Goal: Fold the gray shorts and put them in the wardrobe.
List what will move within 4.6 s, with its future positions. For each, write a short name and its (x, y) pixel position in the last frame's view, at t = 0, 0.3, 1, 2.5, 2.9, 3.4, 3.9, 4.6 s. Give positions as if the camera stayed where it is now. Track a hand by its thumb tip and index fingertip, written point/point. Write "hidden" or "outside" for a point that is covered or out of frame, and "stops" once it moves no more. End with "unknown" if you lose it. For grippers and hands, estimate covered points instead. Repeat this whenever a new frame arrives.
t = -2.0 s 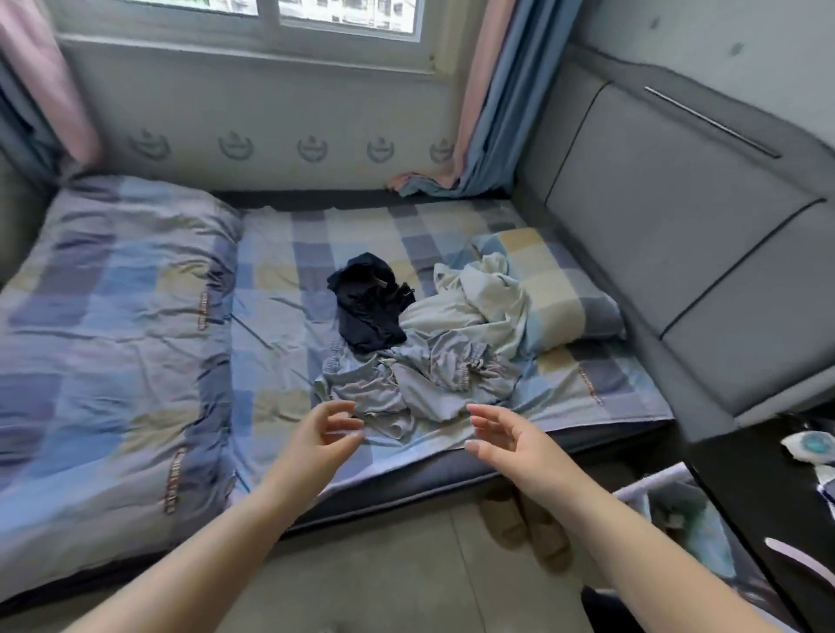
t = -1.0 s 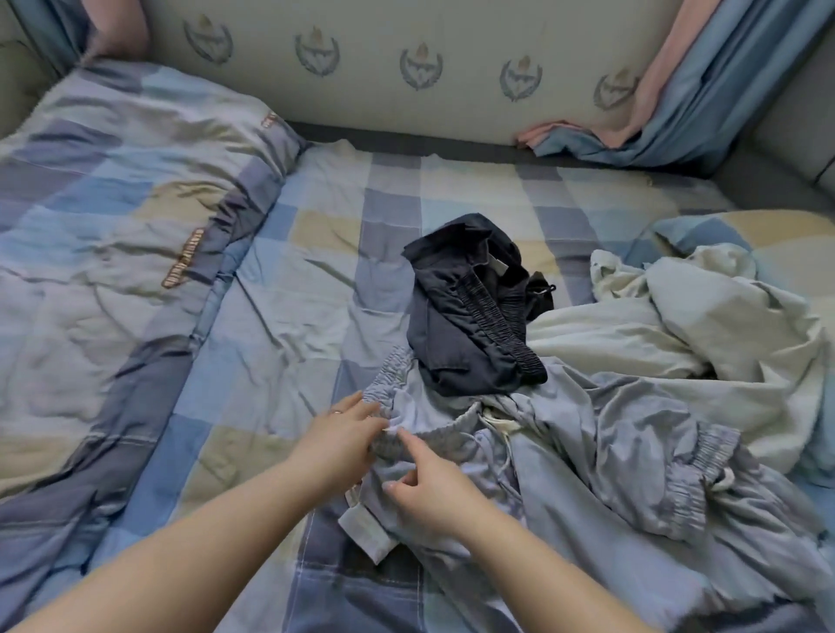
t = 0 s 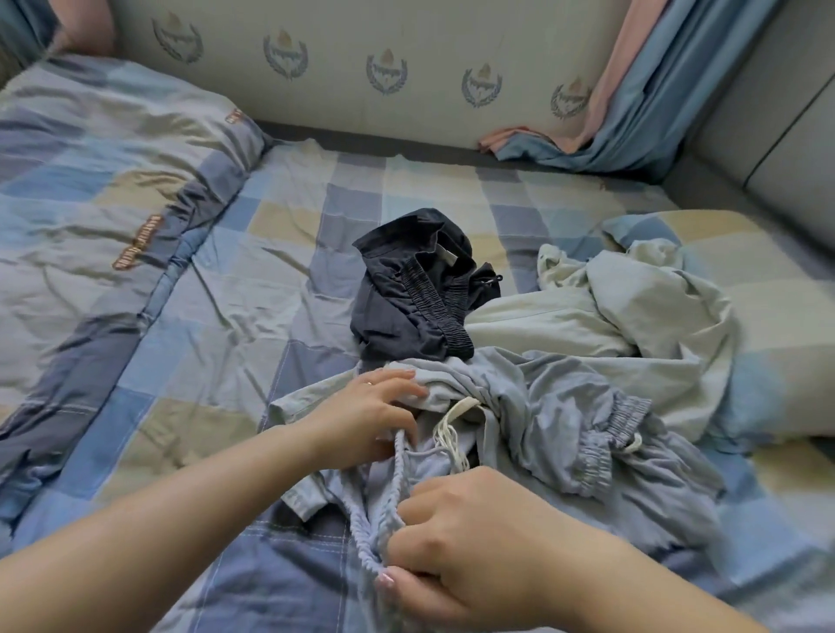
gray sweat shorts: (404, 502) (449, 485) (377, 364) (65, 63) (117, 81) (82, 54) (128, 294) (213, 475)
left hand: (391, 441)/(418, 428) (362, 378)/(357, 369) (151, 260)/(165, 269) outside outside outside outside outside
right hand: (384, 570)/(440, 576) (500, 437)/(541, 446) (521, 191)/(514, 161) outside outside outside (344, 304)/(336, 302) (400, 548)/(399, 540)

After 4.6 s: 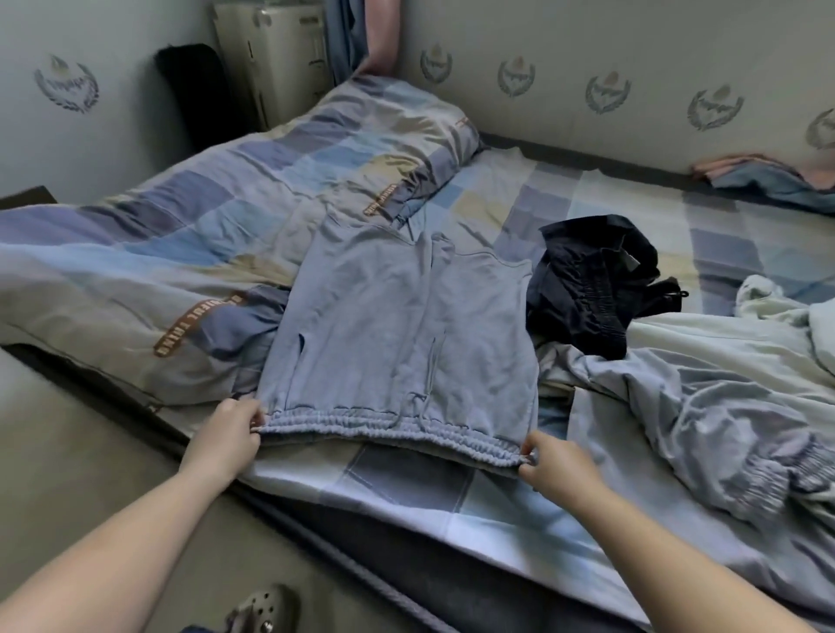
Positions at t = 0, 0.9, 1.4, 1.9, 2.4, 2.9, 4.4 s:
gray sweat shorts: (407, 346) (405, 372) (405, 363) (404, 351) (406, 353) (389, 349) (426, 343)
left hand: (249, 431)/(259, 425) (244, 474)/(242, 466) (296, 345)/(289, 343) (315, 288)/(306, 286) (333, 278)/(319, 282) (291, 237)/(298, 229) (378, 207)/(390, 201)
right hand: (524, 463)/(525, 457) (513, 514)/(515, 500) (342, 437)/(348, 422) (258, 415)/(254, 399) (253, 414)/(261, 406) (240, 387)/(261, 377) (378, 350)/(362, 333)

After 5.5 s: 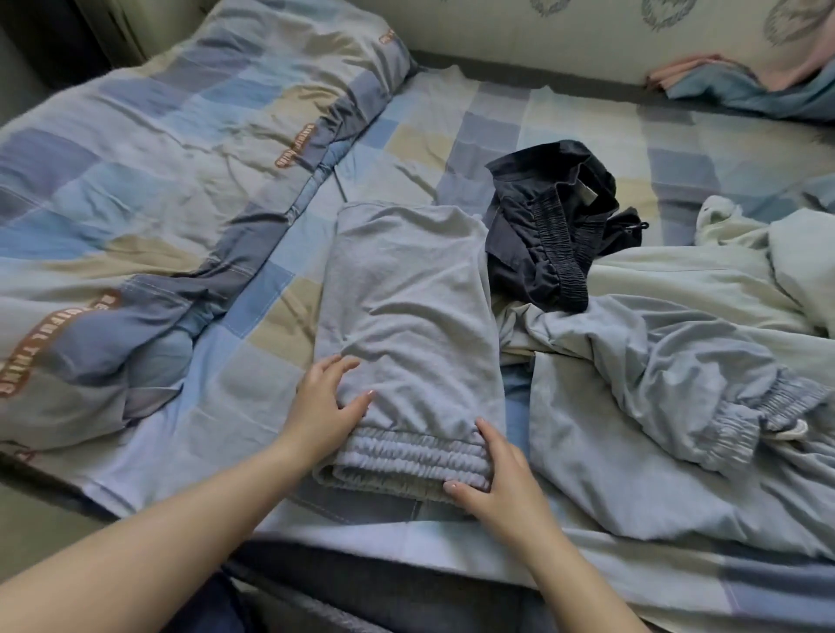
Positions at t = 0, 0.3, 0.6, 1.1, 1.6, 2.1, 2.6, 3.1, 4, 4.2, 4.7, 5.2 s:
gray sweat shorts: (411, 346) (403, 350) (399, 356) (363, 477) (365, 476) (337, 590) (364, 453) (365, 442) (371, 438) (373, 438) (364, 435) (364, 430)
left hand: (370, 393)/(359, 363) (364, 486)/(358, 424) (308, 473)/(334, 435) outside/(292, 584) (269, 631)/(329, 594) (273, 576)/(294, 574) (321, 356)/(321, 345) (324, 353)/(319, 350) (325, 354)/(324, 354) (325, 352)/(324, 353) (338, 366)/(312, 329) (358, 401)/(373, 373)
right hand: (444, 481)/(474, 412) (441, 481)/(457, 443) (433, 507)/(441, 459) outside outside/(386, 618) (444, 603)/(421, 580) (448, 337)/(437, 355) (421, 345)/(433, 344) (448, 332)/(451, 337) (462, 331)/(455, 332) (405, 376)/(423, 347) (381, 393)/(375, 358)

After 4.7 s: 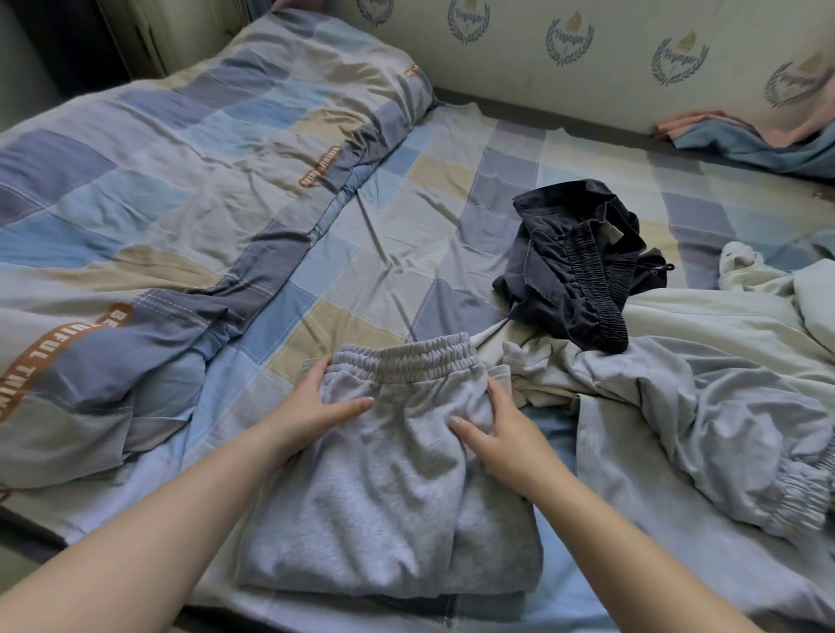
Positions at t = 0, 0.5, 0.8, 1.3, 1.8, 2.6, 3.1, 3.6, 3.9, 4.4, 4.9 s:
gray sweat shorts: (398, 476) (405, 472) (408, 464) (405, 457) (399, 471) (403, 483) (393, 469) (395, 470) (397, 452) (664, 375) hidden
left hand: (372, 397)/(339, 354) (398, 439)/(412, 407) (402, 415)/(379, 357) (341, 517)/(336, 477) (268, 571)/(256, 536) (350, 530)/(335, 457) (353, 476)/(327, 415) (370, 488)/(341, 396) (372, 474)/(372, 412) (522, 423)/(552, 319) unknown
right hand: (449, 412)/(464, 380) (426, 431)/(417, 391) (446, 408)/(474, 364) (474, 505)/(488, 468) (519, 569)/(515, 528) (485, 533)/(484, 490) (412, 480)/(427, 415) (428, 497)/(463, 406) (427, 477)/(434, 410) outside/(753, 323) unknown

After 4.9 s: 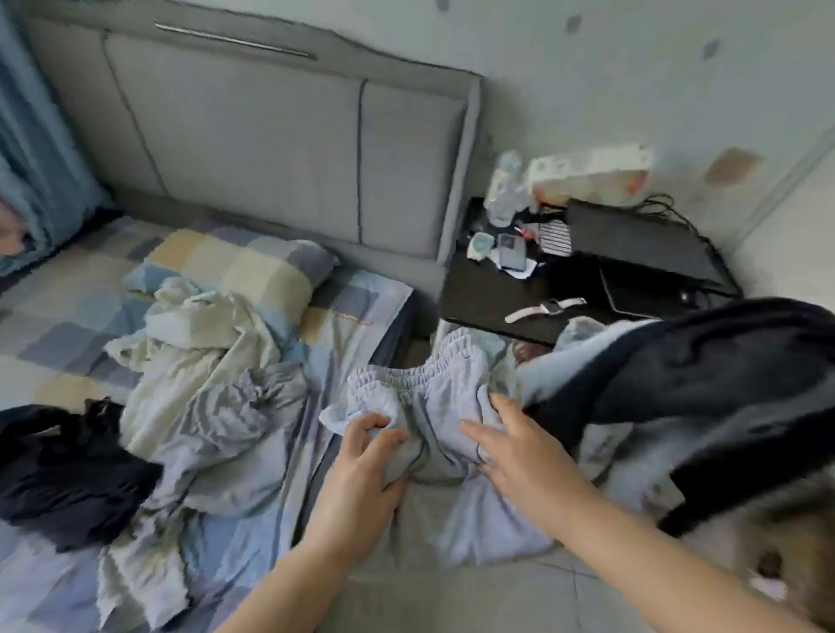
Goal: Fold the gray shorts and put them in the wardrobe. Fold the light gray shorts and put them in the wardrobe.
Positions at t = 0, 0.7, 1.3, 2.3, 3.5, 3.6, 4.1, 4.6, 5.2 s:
gray sweat shorts: (437, 450) outside outside outside outside outside outside outside hidden
left hand: (406, 473)/(404, 436) outside outside outside outside outside outside outside (416, 431)/(423, 425)
right hand: (480, 455)/(462, 413) outside outside outside outside outside outside outside (496, 412)/(484, 393)

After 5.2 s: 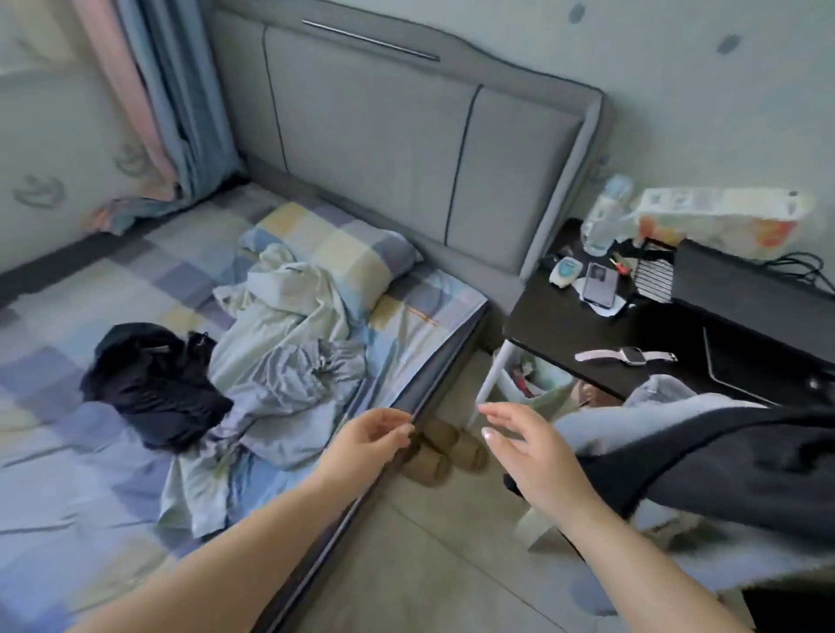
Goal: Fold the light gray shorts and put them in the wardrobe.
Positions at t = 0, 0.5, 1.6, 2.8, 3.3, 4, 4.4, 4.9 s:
light gray shorts with cream drawstring: (290, 398) (290, 398) (302, 399) (62, 469) outside outside outside (79, 555)
left hand: (408, 432)/(414, 428) (294, 365)/(298, 362) (277, 394)/(279, 387) outside outside outside outside outside
right hand: (485, 430)/(475, 409) (346, 349)/(338, 338) (347, 364)/(347, 362) (185, 295)/(162, 285) (72, 306)/(96, 310) (54, 274)/(35, 291) (63, 253)/(22, 265) (212, 347)/(179, 361)

